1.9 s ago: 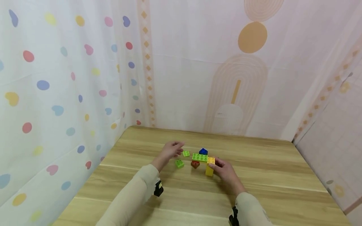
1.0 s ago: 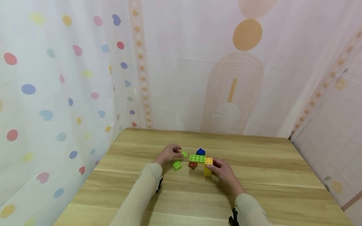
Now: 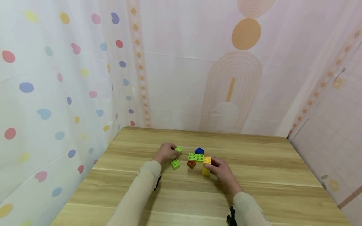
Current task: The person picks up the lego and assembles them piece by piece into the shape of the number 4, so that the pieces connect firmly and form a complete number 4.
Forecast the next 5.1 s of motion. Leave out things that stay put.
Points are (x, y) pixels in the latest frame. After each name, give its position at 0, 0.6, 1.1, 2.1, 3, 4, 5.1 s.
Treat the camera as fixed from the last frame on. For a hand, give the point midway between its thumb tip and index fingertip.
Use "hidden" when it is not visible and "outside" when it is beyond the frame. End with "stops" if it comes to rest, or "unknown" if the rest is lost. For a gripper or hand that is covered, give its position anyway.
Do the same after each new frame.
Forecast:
small lime green square lego plate: (178, 149) (177, 143) (182, 141) (197, 145) (206, 153) (208, 158) (207, 158)
left hand: (171, 152) (169, 143) (174, 142) (189, 146) (197, 154) (199, 159) (193, 158)

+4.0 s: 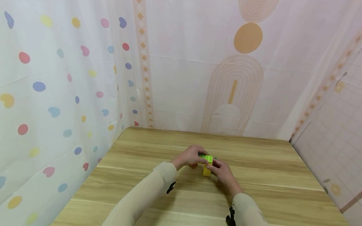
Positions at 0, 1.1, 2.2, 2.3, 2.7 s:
left hand: (200, 159) (195, 158) (189, 157) stops
right hand: (198, 161) (198, 161) (200, 160) (203, 158) (213, 154)

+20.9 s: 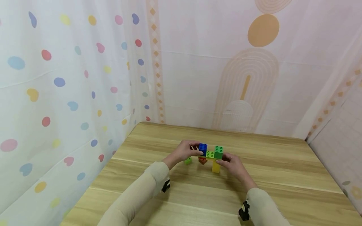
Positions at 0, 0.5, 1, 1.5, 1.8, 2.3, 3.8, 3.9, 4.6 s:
left hand: (195, 150) (195, 148) (195, 148) (195, 148) (195, 149) (195, 149) (176, 149) (176, 151) (178, 158)

